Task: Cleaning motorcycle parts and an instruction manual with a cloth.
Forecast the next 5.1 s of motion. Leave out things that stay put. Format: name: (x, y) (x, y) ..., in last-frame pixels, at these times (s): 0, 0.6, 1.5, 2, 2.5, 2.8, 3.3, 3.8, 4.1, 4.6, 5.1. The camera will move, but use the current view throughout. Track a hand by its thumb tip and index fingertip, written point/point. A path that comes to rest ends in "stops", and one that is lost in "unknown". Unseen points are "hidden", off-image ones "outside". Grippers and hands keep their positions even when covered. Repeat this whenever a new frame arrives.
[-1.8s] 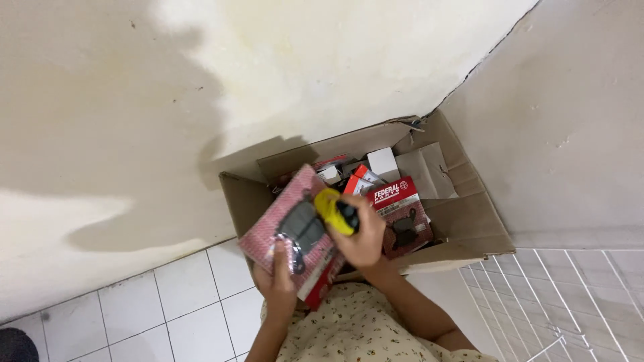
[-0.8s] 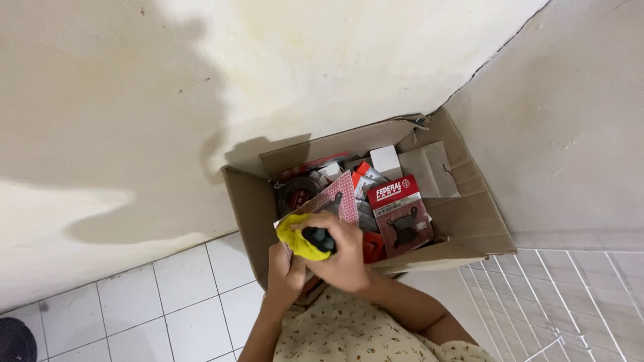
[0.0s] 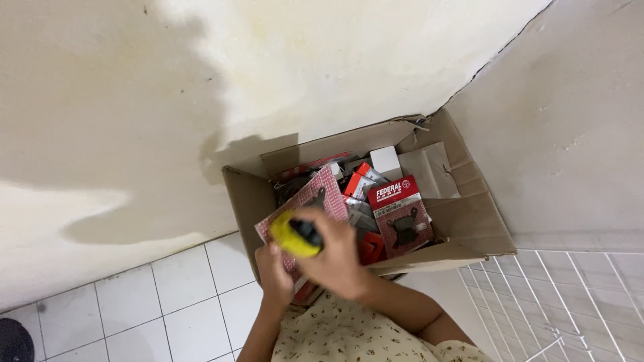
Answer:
red brake pad package with printed instructions on back: (306, 226) (295, 218) (270, 227) (292, 239) (291, 240) (276, 231) (273, 240) (289, 248) (302, 249) (294, 249) (301, 256)
yellow cloth with black trim: (296, 234) (277, 260) (336, 229) (352, 206) (348, 202) (324, 250) (310, 234) (349, 299) (447, 232) (290, 236) (302, 250)
left hand: (272, 245)/(294, 251) (233, 263)/(271, 242) (234, 246)/(247, 224) (253, 260)/(264, 246) (242, 250)/(252, 243) (257, 215)/(261, 195) (255, 274)/(278, 243) (262, 265)/(281, 241) (270, 233)/(289, 210) (279, 206)/(298, 185) (274, 204)/(294, 178)
right hand: (278, 236)/(291, 218) (266, 268)/(277, 248) (333, 227)/(343, 204) (378, 228)/(375, 193) (357, 241)/(370, 188) (313, 289)/(320, 281) (301, 276)/(295, 267) (346, 286)/(346, 284) (543, 252)/(512, 235) (336, 229)/(323, 221) (307, 240)/(286, 213)

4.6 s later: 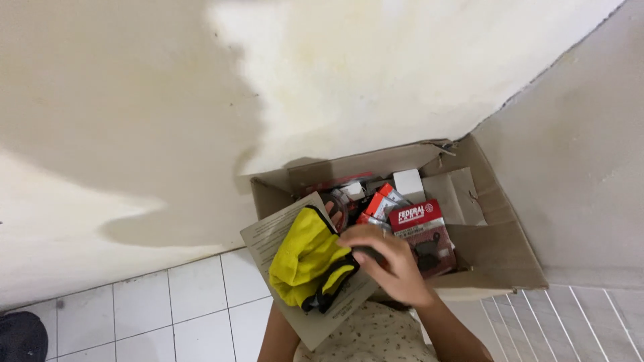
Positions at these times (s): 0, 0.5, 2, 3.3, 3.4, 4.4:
red brake pad package with printed instructions on back: (310, 269) (317, 278) (328, 263) (293, 259) (290, 242) (259, 234)
yellow cloth with black trim: (310, 258) (320, 274) (297, 244) (314, 227) (288, 287) (292, 273)
left hand: (299, 226)/(318, 206) (295, 224)/(315, 199) (255, 254)/(287, 211) (231, 266)/(263, 208) (229, 256)/(276, 196) (215, 268)/(253, 218)
right hand: (355, 256)/(344, 247) (325, 264)/(308, 235) (300, 260)/(295, 226) (318, 233)/(317, 204) (299, 277)/(295, 252) (291, 266)/(302, 241)

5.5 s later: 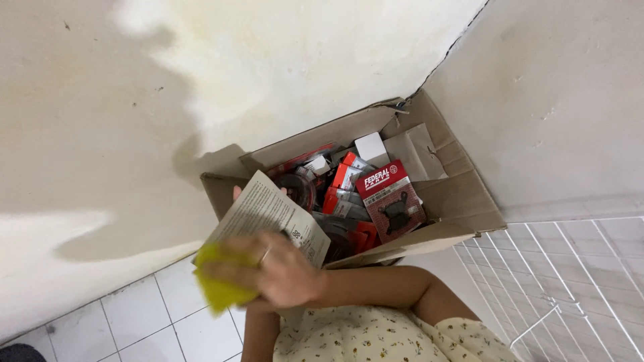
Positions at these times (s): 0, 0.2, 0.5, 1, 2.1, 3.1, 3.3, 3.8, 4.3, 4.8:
red brake pad package with printed instructions on back: (264, 233) (258, 260) (240, 257) (255, 239) (256, 242) (303, 257) (316, 238) (324, 237) (307, 235) (304, 244)
yellow cloth with black trim: (223, 276) (252, 184) (282, 204) (312, 204) (300, 200) (310, 223) (325, 203) (350, 146) (304, 185) (309, 235)
left hand: (247, 214)/(224, 207) (269, 219)/(176, 238) (187, 297)/(197, 217) (235, 250)/(208, 215) (238, 252)/(225, 226) (297, 274)/(293, 236) (316, 247)/(318, 234) (307, 251)/(309, 237) (297, 242)/(300, 232) (303, 256)/(308, 242)
right hand: (225, 304)/(207, 269) (244, 210)/(230, 190) (281, 224)/(278, 188) (302, 217)/(304, 191) (309, 203)/(292, 186) (308, 234)/(314, 211) (322, 218)/(322, 202) (365, 136)/(359, 116) (322, 219)/(301, 193) (315, 202)/(311, 209)

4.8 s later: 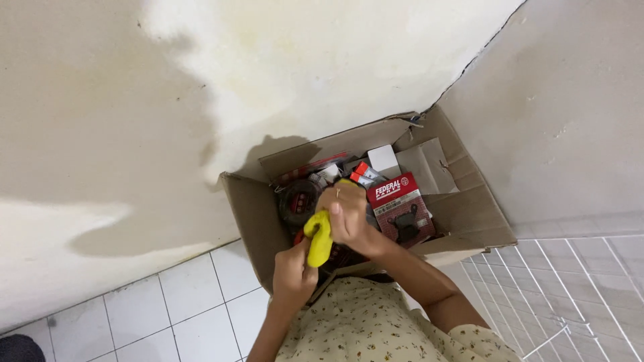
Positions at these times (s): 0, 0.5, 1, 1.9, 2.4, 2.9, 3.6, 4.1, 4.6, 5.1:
red brake pad package with printed instructions on back: (314, 241) (309, 228) (318, 240) (319, 244) (315, 240) (304, 239) (320, 235) (324, 219) (319, 239) (312, 239)
yellow cloth with black trim: (321, 231) (322, 212) (344, 207) (338, 212) (327, 214) (320, 209) (355, 177) (333, 209) (331, 222) (338, 211)
left hand: (312, 254)/(317, 240) (305, 246)/(306, 226) (311, 252)/(314, 231) (309, 262)/(304, 244) (311, 262)/(299, 240) (291, 275)/(284, 248) (317, 252)/(322, 220) (317, 248)/(319, 220) (314, 250)/(312, 230) (313, 248)/(314, 221)
right hand: (329, 199)/(323, 206) (321, 194)/(325, 182) (359, 180)/(350, 189) (373, 181)/(340, 204) (355, 186)/(330, 195) (325, 186)/(322, 188) (323, 211)/(331, 210) (332, 182)/(333, 173) (340, 197)/(334, 206) (347, 180)/(342, 197)

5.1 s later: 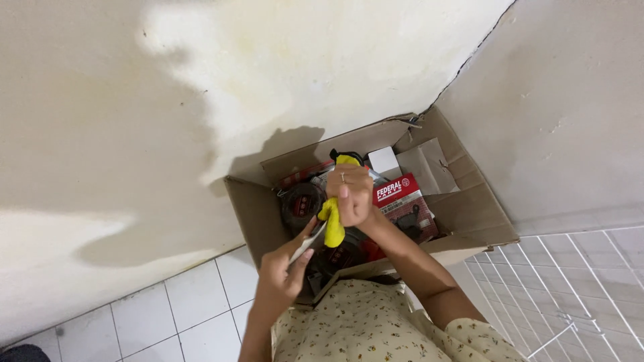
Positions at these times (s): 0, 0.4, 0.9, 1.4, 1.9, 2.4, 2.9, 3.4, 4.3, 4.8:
red brake pad package with printed instructions on back: (310, 241) (321, 242) (310, 235) (297, 222) (315, 221) (309, 223) (307, 225) (306, 234) (273, 231) (274, 239)
yellow cloth with black trim: (334, 213) (353, 203) (308, 241) (287, 241) (281, 226) (293, 239) (271, 249) (267, 251) (277, 243) (268, 231)
left hand: (311, 250)/(311, 224) (320, 254)/(315, 232) (262, 243)/(290, 220) (248, 241)/(273, 223) (257, 236)/(275, 218) (256, 244)/(279, 223) (265, 240)/(278, 220) (260, 255)/(247, 223) (220, 258)/(237, 221) (239, 259)/(252, 236)
right hand: (342, 183)/(338, 199) (373, 175)/(363, 184) (292, 211)/(305, 208) (281, 277)/(266, 252) (280, 258)/(255, 243) (277, 271)/(277, 257) (267, 262)/(256, 222) (263, 256)/(246, 226) (276, 258)/(259, 247) (263, 242)/(252, 215)

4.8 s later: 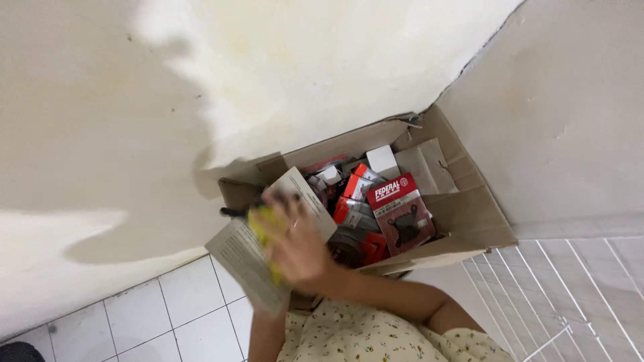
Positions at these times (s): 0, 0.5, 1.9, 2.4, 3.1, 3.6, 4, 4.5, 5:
red brake pad package with printed instructions on back: (272, 239) (269, 241) (274, 228) (278, 223) (259, 226) (280, 237) (280, 240) (267, 251) (282, 250)
yellow cloth with black trim: (267, 233) (246, 263) (238, 257) (244, 274) (276, 239) (257, 247) (268, 215) (294, 215) (325, 204)
left hand: (237, 259)/(250, 236) (230, 269)/(262, 235) (227, 291)/(247, 257) (240, 261)/(256, 232) (236, 269)/(258, 234) (230, 274)/(260, 234) (234, 284)/(271, 236) (238, 293)/(283, 231) (200, 270)/(243, 215)
right hand: (262, 245)/(251, 217) (256, 267)/(235, 241) (246, 290)/(230, 263) (247, 308)/(228, 289) (276, 256)/(257, 241) (268, 260)/(250, 246) (271, 235)/(254, 208) (293, 209)/(283, 185) (326, 195)/(314, 184)

